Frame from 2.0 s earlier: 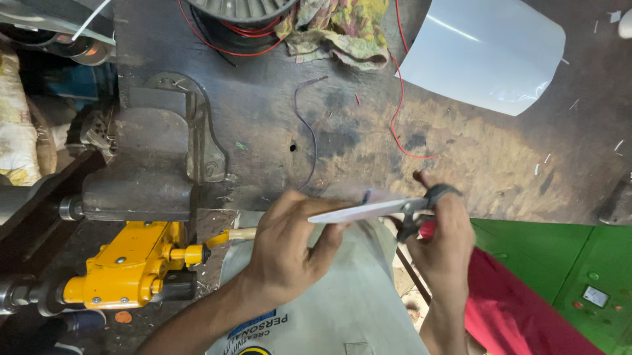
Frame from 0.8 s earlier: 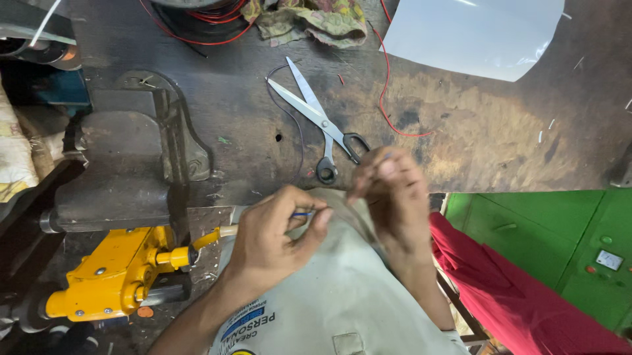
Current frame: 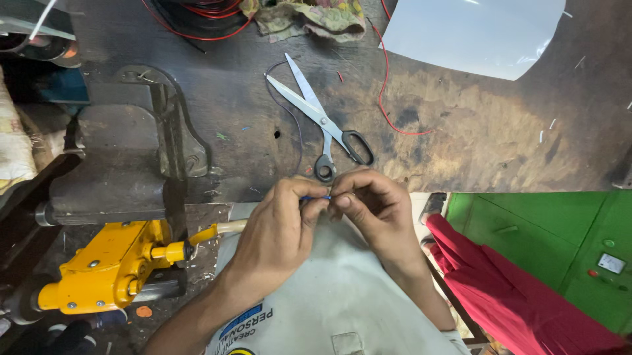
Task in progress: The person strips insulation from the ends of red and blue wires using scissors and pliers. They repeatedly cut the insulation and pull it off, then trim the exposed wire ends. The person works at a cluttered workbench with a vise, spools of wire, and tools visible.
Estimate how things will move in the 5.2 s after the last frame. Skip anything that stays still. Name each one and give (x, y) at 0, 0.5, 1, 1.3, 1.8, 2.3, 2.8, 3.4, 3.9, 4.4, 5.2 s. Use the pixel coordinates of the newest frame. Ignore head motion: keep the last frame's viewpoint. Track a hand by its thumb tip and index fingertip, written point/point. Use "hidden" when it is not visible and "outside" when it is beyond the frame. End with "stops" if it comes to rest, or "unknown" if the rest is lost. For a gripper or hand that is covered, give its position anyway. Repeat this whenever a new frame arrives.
black-handled scissors: (325, 122) (325, 122) (325, 122) (325, 122) (328, 121) (354, 186) (356, 222) (359, 216) (360, 211) (405, 166) (435, 161)
short blue wire: (311, 199) (329, 203) (311, 197) (300, 188) (320, 191) hidden hidden (325, 231) (310, 220) (297, 211) (289, 201)
left hand: (324, 205)/(311, 190) (332, 207)/(327, 192) (326, 201)/(322, 192) (321, 188)/(320, 181) (319, 197)/(317, 187) (331, 218)/(330, 205) (331, 239)/(330, 224) (332, 243)/(323, 209) (327, 231)/(322, 207) (323, 206)/(319, 193) (319, 199)/(318, 188)
right hand: (341, 200)/(339, 191) (381, 182)/(371, 177) (341, 201)/(349, 190) (331, 201)/(331, 193) (333, 173)/(351, 128) (351, 200)/(364, 155) (341, 229)/(376, 187) (354, 225)/(385, 185) (359, 220)/(386, 188) (345, 212)/(378, 165) (402, 158)/(434, 128)

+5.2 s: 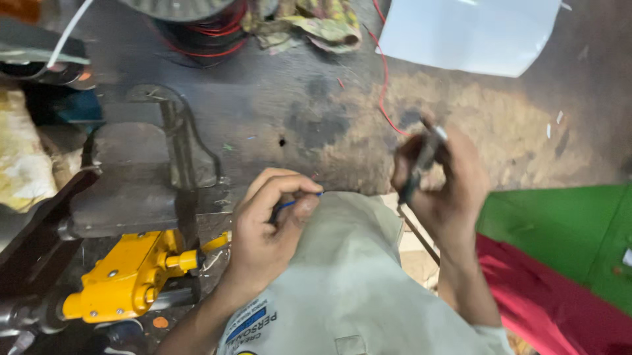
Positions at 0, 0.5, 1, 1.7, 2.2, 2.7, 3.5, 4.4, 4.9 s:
black-handled scissors: (425, 158) (362, 197) (363, 198) (384, 151) (336, 142) stops
short blue wire: (286, 205) (275, 217) (275, 223) (276, 208) (237, 223) (247, 231) (256, 216) (258, 163) (274, 171)
short red wire: (381, 99) (381, 99) (381, 99) (381, 99) (381, 99) (381, 99) (381, 99) (375, 92) (310, 164)
left hand: (315, 201)/(313, 191) (303, 211)/(294, 186) (301, 215)/(298, 189) (305, 199)/(301, 189) (327, 217)/(320, 207) (330, 235)/(322, 225) (329, 235)/(330, 221) (266, 164)/(262, 136) (288, 182)/(301, 159)
right hand: (395, 158)/(421, 126) (369, 211)/(383, 171) (369, 208)/(385, 170) (357, 180)/(395, 129) (355, 198)/(355, 174) (340, 240)/(341, 227) (343, 233)/(348, 221) (376, 103)/(370, 104) (336, 180)/(323, 179)

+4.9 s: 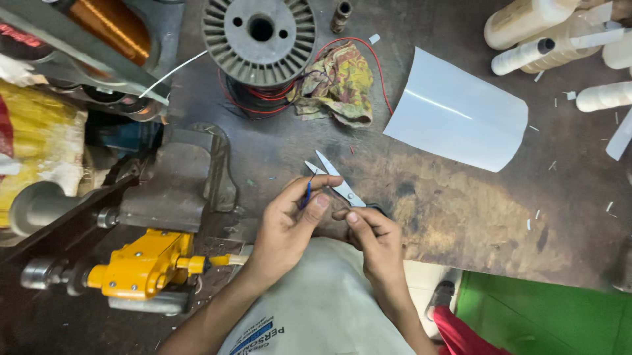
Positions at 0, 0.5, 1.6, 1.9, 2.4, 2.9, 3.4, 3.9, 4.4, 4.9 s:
black-handled scissors: (346, 191) (346, 191) (346, 191) (346, 191) (347, 186) (366, 191) (365, 196) (387, 211) (388, 216) (392, 242)
short blue wire: (307, 195) (274, 209) (251, 172) (249, 167) (303, 194) (292, 191) (303, 176) (314, 161) stops
short red wire: (336, 195) (319, 216) (280, 197) (238, 208) (307, 198) (308, 210) (264, 186) (288, 178) stops
left hand: (323, 199)/(334, 185) (281, 182)/(289, 177) (169, 152)/(186, 137) (175, 165)/(191, 150) (308, 205)/(309, 185) (307, 198)/(305, 187) (325, 187)/(325, 150) (372, 245)/(357, 232) (353, 241)/(355, 240) (368, 256)/(365, 250)
right hand: (352, 216)/(341, 214) (353, 249)/(337, 247) (384, 229)/(385, 222) (395, 219)/(396, 215) (352, 201)/(355, 182) (373, 231)/(385, 213) (387, 230)/(390, 214) (387, 244)/(393, 230) (454, 243)/(469, 223) (396, 246)/(398, 229)

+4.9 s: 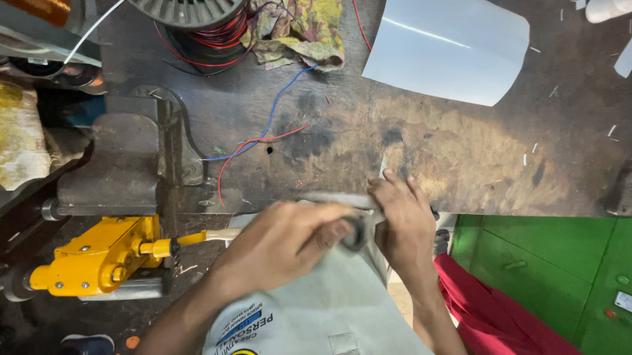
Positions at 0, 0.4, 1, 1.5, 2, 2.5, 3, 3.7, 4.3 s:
black-handled scissors: (369, 203) (420, 190) (353, 185) (342, 191) (349, 181) (401, 169) (385, 172) (452, 178) (356, 181)
short red wire: (247, 142) (243, 140) (298, 170) (306, 174) (304, 188) (300, 184) (309, 201) (294, 161) (303, 179)
left hand: (338, 224)/(337, 215) (305, 129)/(299, 105) (297, 183)/(313, 150) (303, 199)/(317, 168) (296, 202)/(323, 171) (297, 200)/(312, 155) (324, 199)/(328, 154) (296, 171)/(309, 139) (299, 190)/(322, 157)
right hand: (379, 205)/(379, 186) (413, 193)/(412, 175) (350, 188)/(344, 167) (340, 191)/(331, 180) (342, 187)/(336, 170) (401, 158)/(407, 146) (407, 142)/(400, 134) (432, 166)/(445, 156) (349, 179)/(341, 166)

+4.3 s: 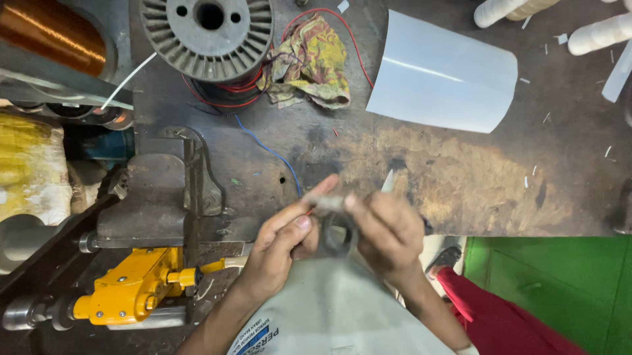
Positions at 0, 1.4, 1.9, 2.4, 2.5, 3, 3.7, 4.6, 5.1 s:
black-handled scissors: (360, 212) (366, 265) (422, 274) (391, 261) (393, 262) (396, 228) (439, 280) (436, 253) (405, 262)
short red wire: (310, 210) (247, 249) (244, 255) (250, 249) (250, 250) (349, 258) hidden (251, 239) (257, 225)
left hand: (307, 220)/(327, 189) (330, 267)/(335, 256) (320, 253)/(314, 245) (338, 285)/(343, 283) (330, 281)/(341, 278) (336, 264)/(336, 256) (322, 260)/(329, 255) (318, 264)/(325, 262) (309, 259)/(318, 254)
right hand: (352, 209)/(345, 198) (356, 278)/(372, 268) (387, 299)/(426, 279) (376, 290)/(385, 280) (375, 290)/(392, 285) (369, 271)/(398, 216) (396, 300)/(422, 299) (392, 270)/(425, 274) (377, 286)/(396, 284)

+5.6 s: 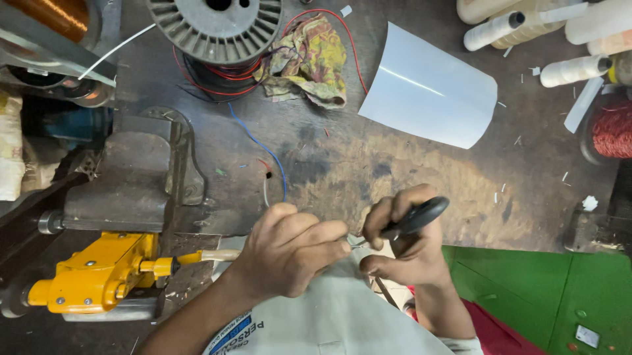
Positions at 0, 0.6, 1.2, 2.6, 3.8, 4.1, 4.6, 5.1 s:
black-handled scissors: (400, 229) (450, 246) (400, 239) (419, 212) (416, 215) (393, 219) (435, 216) (403, 249)
short red wire: (266, 194) (251, 186) (266, 204) (217, 205) (370, 235) (270, 191) (354, 235) (240, 200)
left hand: (338, 252)/(341, 243) (318, 232)/(313, 226) (352, 247)/(349, 251) (340, 220)/(347, 216) (354, 229)/(356, 228) (357, 231)/(366, 226) (332, 239)/(351, 217) (333, 276)/(342, 264)
right hand: (369, 263)/(403, 215) (419, 261)/(446, 235) (372, 265)/(393, 236) (409, 242)/(424, 213) (431, 272)/(413, 203) (375, 240)/(389, 204) (426, 246)/(443, 201) (385, 276)/(401, 269)

